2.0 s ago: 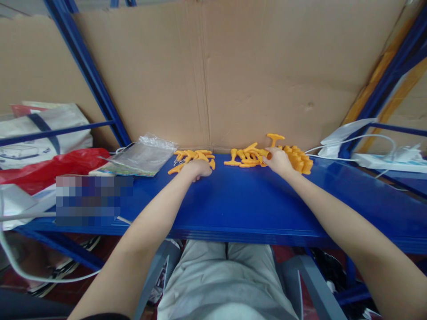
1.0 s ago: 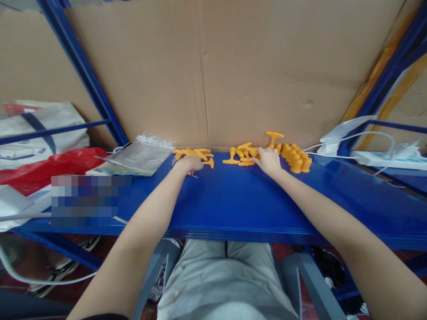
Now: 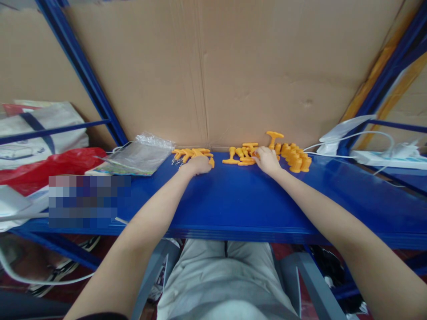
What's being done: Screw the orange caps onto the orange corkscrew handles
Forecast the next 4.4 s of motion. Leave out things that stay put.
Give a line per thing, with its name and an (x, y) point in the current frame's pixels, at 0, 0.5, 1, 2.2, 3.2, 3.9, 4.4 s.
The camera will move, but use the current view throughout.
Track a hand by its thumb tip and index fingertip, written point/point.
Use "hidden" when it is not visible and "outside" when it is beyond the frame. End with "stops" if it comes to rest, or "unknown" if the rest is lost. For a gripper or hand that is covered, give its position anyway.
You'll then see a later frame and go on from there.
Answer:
orange T-handle corkscrew: hidden hidden hidden (200, 174) hidden (215, 173) (222, 163)
orange cap: hidden hidden hidden (293, 163) (277, 164) (275, 165) (266, 167)
right hand: (253, 156)/(253, 155) (253, 160)/(250, 154) (254, 158)/(250, 156) (288, 162)/(291, 163) (276, 161)/(277, 163) (273, 163)/(273, 159) (263, 170)/(267, 167)

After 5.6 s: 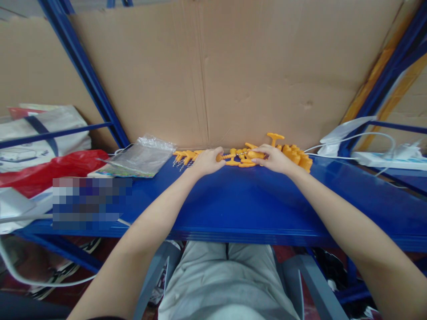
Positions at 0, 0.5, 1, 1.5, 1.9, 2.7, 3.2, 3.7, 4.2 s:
orange cap: (256, 156) (253, 156) (248, 156) (245, 164) (245, 163) (245, 156) stops
left hand: (220, 161)/(221, 156) (220, 161)/(220, 158) (221, 162)/(224, 156) (223, 167)/(223, 164) (222, 166)/(224, 162) (227, 159)/(225, 157) stops
right hand: (250, 159)/(247, 153) (251, 159)/(247, 153) (249, 159)/(247, 150) (247, 169)/(247, 162) (247, 163)/(249, 163) (248, 159)/(247, 151) (249, 147)/(251, 161) (248, 161)/(244, 148) (247, 159)/(246, 154)

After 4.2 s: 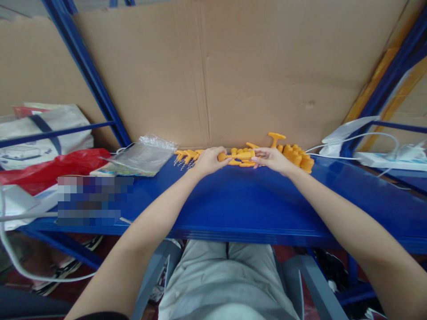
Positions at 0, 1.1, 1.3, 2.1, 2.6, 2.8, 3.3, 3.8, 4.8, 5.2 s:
orange T-handle corkscrew: (228, 156) (227, 156) (227, 156) (228, 158) (228, 158) (227, 157) (239, 143) (246, 146) (243, 148) (242, 149)
orange cap: (246, 155) (246, 155) (246, 156) (246, 157) (246, 157) (245, 157) (257, 147) (258, 149) (253, 151) hidden
left hand: (228, 159)/(225, 157) (229, 158)/(225, 157) (229, 158)/(225, 157) (230, 159)/(226, 157) (230, 159)/(225, 157) (230, 159)/(225, 157) (222, 157)/(223, 148) (214, 169)/(220, 166) (212, 167)/(218, 162) (208, 160)/(217, 148)
right hand: (248, 159)/(247, 154) (249, 163)/(245, 147) (249, 162)/(244, 149) (248, 156)/(244, 157) (248, 155)/(246, 158) (248, 156)/(245, 158) (254, 148)/(255, 148) (256, 147)/(260, 152) (252, 151)/(258, 151) (291, 145)/(289, 146)

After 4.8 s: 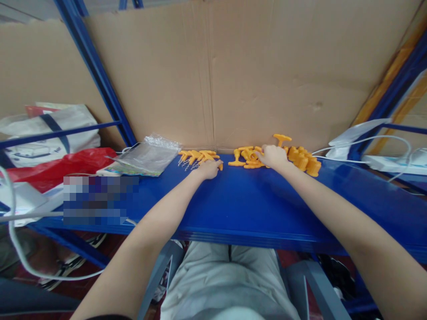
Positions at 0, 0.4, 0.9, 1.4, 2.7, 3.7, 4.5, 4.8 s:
orange T-handle corkscrew: (220, 164) (219, 159) (221, 153) (227, 163) (229, 162) stops
orange cap: hidden hidden (301, 163) (296, 163) (276, 165) (262, 161) (261, 158) (254, 158)
left hand: (216, 168)/(222, 163) (212, 161)/(221, 149) (220, 153)/(220, 138) (222, 163)/(226, 160) (225, 165)/(225, 159) (227, 163)/(229, 158) stops
right hand: (257, 152)/(262, 153) (297, 147)/(295, 148) (301, 159)/(302, 159) (301, 161)/(299, 161) (272, 171)/(275, 171) (260, 164)/(258, 159) (261, 160)/(258, 153) (255, 161)/(252, 152)

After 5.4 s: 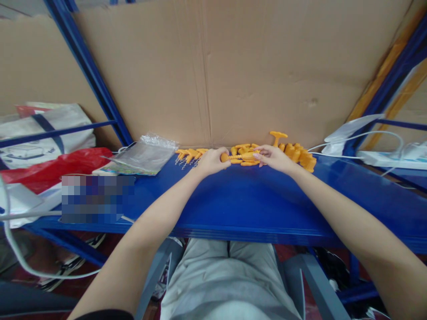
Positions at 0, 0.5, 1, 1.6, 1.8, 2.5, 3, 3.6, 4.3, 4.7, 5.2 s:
orange T-handle corkscrew: (230, 157) (230, 157) (229, 157) (229, 157) (229, 156) (229, 156) (229, 156) (230, 157) (229, 157) (230, 155) (240, 139)
orange cap: (250, 156) (250, 156) (249, 154) (249, 157) (249, 156) (250, 157) (249, 156) (250, 157) (247, 156) (248, 153) (253, 142)
left hand: (227, 162)/(227, 156) (227, 162)/(227, 156) (225, 161)/(226, 156) (232, 158)/(226, 156) (233, 158)/(227, 156) (234, 158)/(226, 155) (233, 158)/(226, 156) (235, 159)/(228, 156) (232, 158)/(226, 156) (232, 157)/(227, 149) (207, 165)/(210, 158)
right hand: (251, 156)/(251, 152) (252, 148)/(256, 161) (249, 157)/(246, 150) (250, 152)/(250, 159) (250, 148)/(253, 160) (252, 152)/(255, 160) (251, 151)/(249, 156) (251, 145)/(251, 163) (249, 156)/(247, 155) (250, 154)/(251, 152) (250, 145)/(250, 138)

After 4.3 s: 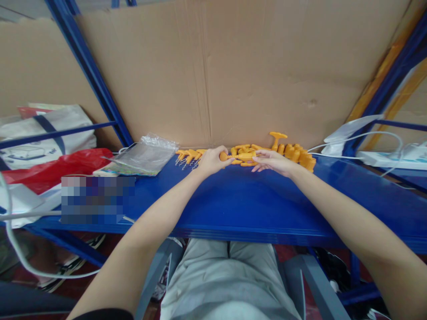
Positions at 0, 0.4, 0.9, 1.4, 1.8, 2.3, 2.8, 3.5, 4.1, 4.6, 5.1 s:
orange T-handle corkscrew: (229, 157) (230, 155) (240, 140) (233, 148) stops
orange cap: (247, 156) (248, 154) (253, 142) (244, 150) hidden hidden hidden hidden hidden hidden hidden
orange T-handle corkscrew: hidden hidden (208, 156) (208, 156) (211, 157) (216, 168) (216, 169) (225, 164) (227, 157) stops
orange cap: hidden hidden hidden hidden hidden hidden hidden (287, 165) (257, 157) (251, 158) (250, 154)
left hand: (232, 158)/(226, 156) (232, 157)/(227, 150) (207, 166)/(210, 158) (203, 163)/(208, 158) (206, 160)/(210, 155) (215, 166)/(216, 170) (209, 168)/(218, 163) (217, 166)/(222, 163) (222, 159)/(225, 154) (225, 160)/(227, 155) (226, 158)/(227, 154)
right hand: (249, 157)/(247, 156) (249, 154)/(251, 152) (250, 146)/(250, 139) (240, 153)/(238, 151) (242, 158)/(237, 152) (284, 148)/(282, 146) unknown

